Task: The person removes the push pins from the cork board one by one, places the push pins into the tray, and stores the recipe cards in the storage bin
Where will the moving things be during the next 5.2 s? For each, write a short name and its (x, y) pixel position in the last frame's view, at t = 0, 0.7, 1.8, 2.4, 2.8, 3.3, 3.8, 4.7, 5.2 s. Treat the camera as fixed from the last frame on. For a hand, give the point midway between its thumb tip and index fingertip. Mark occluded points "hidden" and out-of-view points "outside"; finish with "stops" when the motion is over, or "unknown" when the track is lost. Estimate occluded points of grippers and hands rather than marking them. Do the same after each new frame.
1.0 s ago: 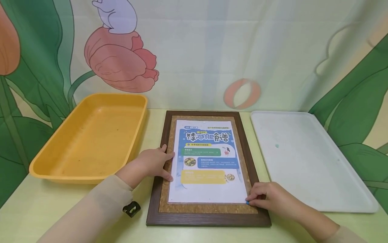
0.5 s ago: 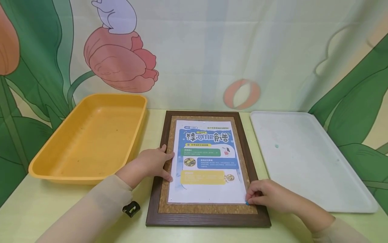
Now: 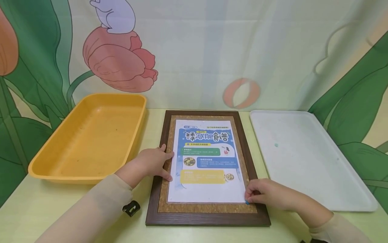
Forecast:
blue push pin: (247, 202) (248, 203) (249, 193) (256, 177) (262, 172) (267, 168) (275, 160) (281, 150) (281, 149)
right hand: (242, 194) (244, 194) (246, 186) (251, 172) (258, 167) (262, 163) (269, 156) (275, 148) (274, 147)

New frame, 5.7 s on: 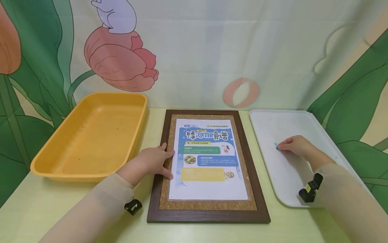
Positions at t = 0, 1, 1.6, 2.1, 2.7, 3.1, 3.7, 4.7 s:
right hand: (271, 146) (272, 145) (267, 136) (248, 130) (230, 126) (221, 123) (213, 121) (205, 122)

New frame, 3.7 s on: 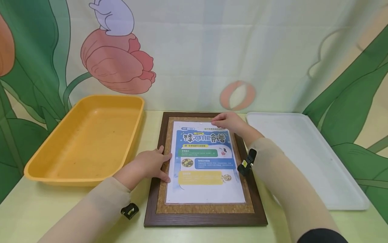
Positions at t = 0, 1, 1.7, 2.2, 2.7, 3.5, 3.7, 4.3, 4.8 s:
white push pin: (201, 125) (201, 125) (201, 125) (203, 124) (202, 124) (202, 125) (203, 124) (208, 128) (210, 130)
right hand: (210, 123) (203, 125) (202, 125) (202, 125) (201, 124) (202, 125) (203, 124) (208, 128) (210, 131)

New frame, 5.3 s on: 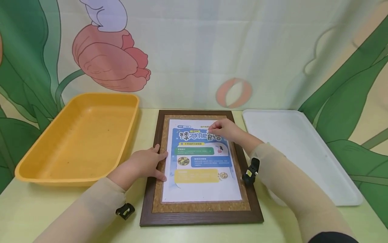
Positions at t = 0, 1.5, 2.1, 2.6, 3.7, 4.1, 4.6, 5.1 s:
white push pin: (208, 131) (227, 137) (238, 137) (249, 137) (274, 146) stops
right hand: (208, 131) (225, 136) (236, 136) (246, 137) (267, 145) (267, 146) (268, 146) (263, 142)

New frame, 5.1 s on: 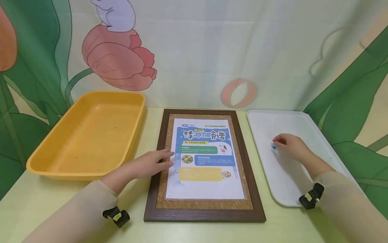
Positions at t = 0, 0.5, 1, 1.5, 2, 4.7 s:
colorful printed recipe card: (203, 156) (203, 156) (203, 155) (203, 153) (180, 138) hidden
left hand: (175, 155) (168, 151) (170, 152) (174, 157) (149, 146) unknown
right hand: (267, 142) (235, 158) (232, 165) (233, 164) (234, 165) (235, 166)

